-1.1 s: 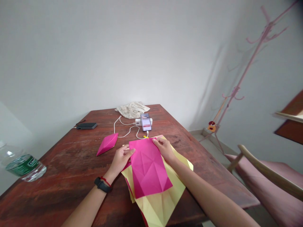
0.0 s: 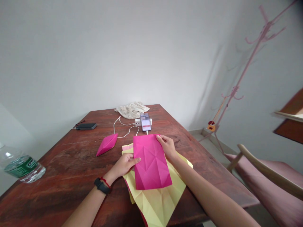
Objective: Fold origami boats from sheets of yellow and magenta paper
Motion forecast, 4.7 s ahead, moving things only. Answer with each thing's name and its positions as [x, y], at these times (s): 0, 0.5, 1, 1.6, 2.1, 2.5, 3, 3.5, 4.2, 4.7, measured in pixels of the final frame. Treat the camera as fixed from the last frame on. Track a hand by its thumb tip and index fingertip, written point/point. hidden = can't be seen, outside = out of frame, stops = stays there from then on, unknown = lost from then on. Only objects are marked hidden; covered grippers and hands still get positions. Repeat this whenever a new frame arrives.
creased magenta paper sheet: [151, 161] [152, 156] [153, 152] [153, 152] [153, 161] [151, 158] [149, 149] [137, 135] [136, 143] [138, 143]
left hand: [142, 160]/[142, 164] [143, 163]/[143, 163] [144, 167]/[141, 157] [139, 154]/[139, 147] [139, 163]/[148, 160] [143, 165]/[147, 160] [140, 157]/[144, 157] [130, 145]/[132, 150] [132, 151]/[131, 145] [135, 153]/[134, 145]
right hand: [157, 136]/[157, 143] [160, 134]/[159, 140] [163, 132]/[161, 136] [164, 132]/[162, 137] [157, 136]/[157, 142] [155, 138]/[156, 144] [154, 138]/[154, 141] [154, 139]/[151, 131] [149, 152]/[146, 152] [153, 145]/[151, 151]

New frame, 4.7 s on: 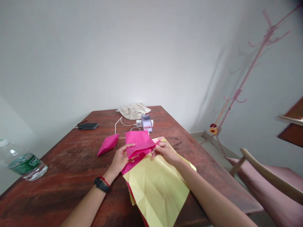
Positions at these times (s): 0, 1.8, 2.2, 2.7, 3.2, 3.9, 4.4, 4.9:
creased magenta paper sheet: [140, 144] [141, 146] [143, 152] [140, 157] [141, 159] [141, 159] [144, 156] [144, 153]
left hand: [136, 154]/[135, 146] [132, 147]/[130, 146] [135, 150]/[134, 142] [130, 147]/[132, 147] [134, 149]/[136, 151] [134, 148]/[134, 158] [141, 159]/[140, 156] [139, 158]/[139, 154]

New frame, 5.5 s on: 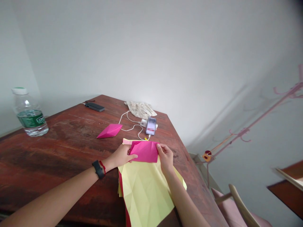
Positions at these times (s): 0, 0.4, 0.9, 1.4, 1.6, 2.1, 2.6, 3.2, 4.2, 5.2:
creased magenta paper sheet: [145, 151] [139, 142] [140, 145] [139, 150] [139, 150] [147, 147] [142, 143] [143, 137] [144, 140] [144, 144]
left hand: [138, 157]/[137, 156] [134, 148]/[135, 146] [133, 152]/[137, 147] [133, 153]/[137, 148] [134, 153]/[138, 149] [141, 154]/[141, 145] [135, 148]/[137, 143] [139, 148]/[139, 144] [142, 153]/[141, 152] [142, 158]/[143, 168]
right hand: [158, 145]/[156, 147] [159, 144]/[162, 144] [144, 156]/[147, 145] [146, 154]/[148, 145] [148, 151]/[149, 145] [152, 150]/[155, 143] [148, 154]/[151, 143] [148, 151]/[147, 151] [154, 147]/[173, 140] unknown

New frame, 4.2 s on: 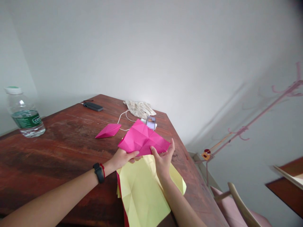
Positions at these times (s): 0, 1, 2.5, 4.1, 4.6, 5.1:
creased magenta paper sheet: [143, 140] [143, 144] [143, 146] [147, 147] stops
left hand: [141, 153]/[140, 152] [141, 158]/[142, 168] [141, 162]/[139, 168] [134, 157]/[145, 148] [139, 164]/[147, 162] [141, 164]/[147, 164]

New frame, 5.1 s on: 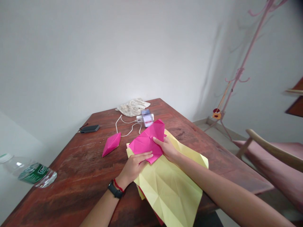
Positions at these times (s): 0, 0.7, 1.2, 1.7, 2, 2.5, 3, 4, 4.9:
creased magenta paper sheet: [149, 142] [145, 145] [144, 147] [146, 141] [144, 145] stops
left hand: [149, 161]/[155, 157] [141, 149]/[138, 151] [141, 150]/[136, 147] unknown
right hand: [153, 138]/[152, 138] [146, 150]/[145, 145] [144, 157]/[143, 148] [147, 150]/[147, 142] [147, 155]/[145, 148] [144, 158]/[144, 157] stops

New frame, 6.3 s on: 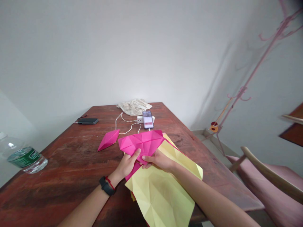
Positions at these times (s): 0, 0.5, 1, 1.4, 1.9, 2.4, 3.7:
creased magenta paper sheet: [142, 144] [138, 139] [142, 137] [143, 136] [143, 137] [144, 140] [144, 152]
left hand: [141, 150]/[142, 158] [136, 146]/[139, 151] [134, 145]/[121, 133] [134, 145]/[129, 134] [132, 143]/[130, 140] [133, 145]/[132, 142] [137, 150]/[138, 146]
right hand: [142, 158]/[141, 159] [143, 154]/[142, 153] [145, 151]/[146, 150] [144, 152]/[146, 148] [145, 151]/[146, 150] [156, 138]/[160, 128] [158, 138]/[159, 139]

